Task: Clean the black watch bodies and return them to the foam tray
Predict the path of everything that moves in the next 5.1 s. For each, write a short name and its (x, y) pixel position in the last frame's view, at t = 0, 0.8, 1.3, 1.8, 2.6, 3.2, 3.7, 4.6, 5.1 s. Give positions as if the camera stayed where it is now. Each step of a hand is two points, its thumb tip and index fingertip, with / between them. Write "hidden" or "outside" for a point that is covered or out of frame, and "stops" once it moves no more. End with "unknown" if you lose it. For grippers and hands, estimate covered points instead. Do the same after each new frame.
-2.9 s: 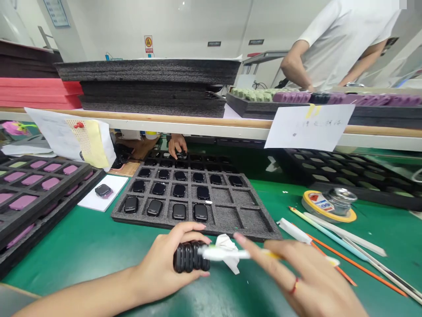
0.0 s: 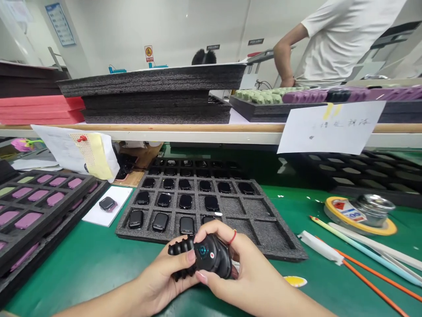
round black smartwatch: (211, 255) (216, 263) (216, 267) (215, 267) (212, 260) (214, 265) (214, 271) (214, 261) (212, 259)
left hand: (196, 252)/(191, 242) (203, 262)/(200, 246) (201, 258)/(195, 242) (199, 259)/(195, 243) (199, 253)/(193, 239) (201, 255)/(194, 241) (199, 257)/(193, 241) (199, 254)/(193, 240) (199, 253)/(192, 237)
right hand: (203, 275)/(196, 245) (204, 287)/(191, 251) (205, 285)/(193, 259) (204, 286)/(190, 254) (202, 279)/(191, 240) (205, 275)/(189, 246) (203, 273)/(190, 252) (201, 275)/(195, 245) (202, 276)/(195, 242)

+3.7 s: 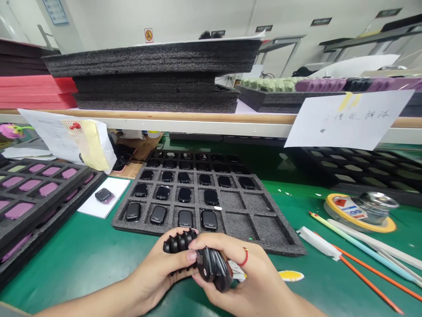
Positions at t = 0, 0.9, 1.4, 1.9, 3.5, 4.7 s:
round black smartwatch: (214, 268) (213, 257) (212, 255) (214, 259) hidden hidden
right hand: (201, 269)/(189, 248) (200, 271)/(194, 240) (200, 272)/(194, 237) (201, 277)/(194, 242) unknown

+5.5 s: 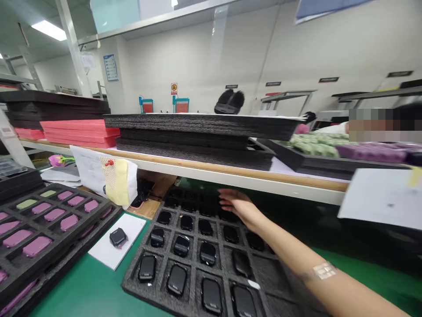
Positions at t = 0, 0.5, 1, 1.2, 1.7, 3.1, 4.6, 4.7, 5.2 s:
right hand: (220, 189)/(217, 190) outside outside outside outside outside outside outside outside

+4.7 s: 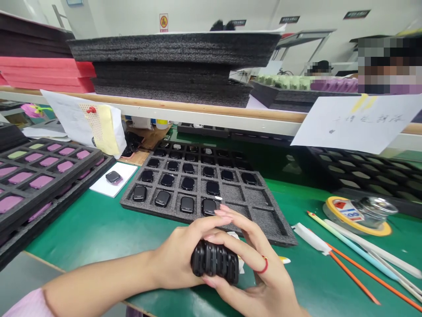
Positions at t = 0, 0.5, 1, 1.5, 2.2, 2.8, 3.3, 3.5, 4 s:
stack of black watch bodies: (215, 262) (219, 255) (208, 255) (213, 251) (190, 238) (195, 246) stops
pick tool wrapped in white cloth: (312, 239) (312, 239) (312, 239) (312, 239) (318, 231) (259, 251) (233, 247) (230, 257) (230, 255)
left hand: (227, 284)/(227, 219) (225, 270)/(233, 226) (228, 283)/(225, 237) (236, 288)/(226, 245) (214, 252)/(204, 225) (213, 266)/(210, 232) (212, 260)/(210, 226) (208, 260)/(211, 229) (211, 260)/(212, 232)
right hand: (207, 267)/(208, 239) (238, 261)/(239, 237) (224, 273)/(224, 250) (243, 259)/(239, 265) (300, 222)/(291, 216) (237, 241)/(232, 232) (227, 246)/(223, 243) (224, 249)/(218, 247) (225, 245)/(217, 247)

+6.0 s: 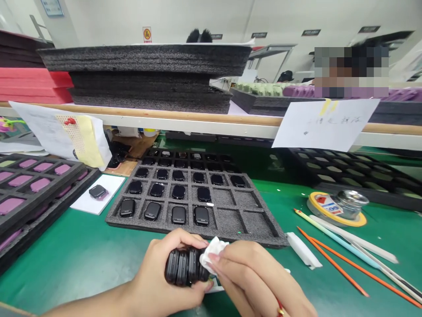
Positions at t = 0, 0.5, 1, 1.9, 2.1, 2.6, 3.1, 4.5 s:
stack of black watch bodies: (187, 267) (187, 269) (190, 273) (202, 285) (213, 280) (200, 279) (191, 278) (187, 258)
left hand: (207, 283)/(205, 248) (203, 280)/(207, 254) (211, 292)/(209, 254) outside/(208, 226) (223, 313)/(211, 228) (214, 297)/(222, 244) (219, 311)/(214, 260) (211, 286)/(199, 244)

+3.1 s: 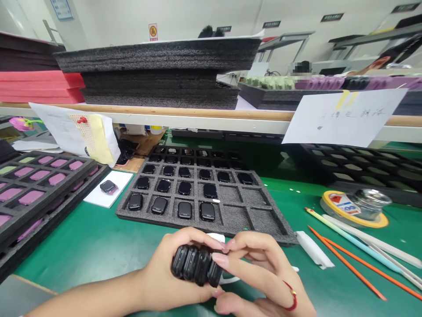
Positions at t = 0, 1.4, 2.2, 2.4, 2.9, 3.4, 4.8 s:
stack of black watch bodies: (196, 266) (193, 249) (188, 236) (190, 236) (191, 237) (193, 240) (189, 237)
pick tool wrapped in white cloth: (315, 250) hidden (219, 236) (219, 233) (223, 229) (222, 233) (305, 217)
left hand: (224, 298)/(219, 251) (216, 276)/(204, 237) (205, 256)/(200, 227) (206, 256)/(200, 230) (206, 256)/(198, 229) (207, 259)/(200, 232) (206, 256)/(196, 229)
right hand: (220, 294)/(216, 258) (300, 242)/(295, 236) (209, 232)/(205, 236) (211, 230)/(204, 234) (215, 224)/(211, 228) (213, 232)/(209, 237) (285, 208)/(285, 213)

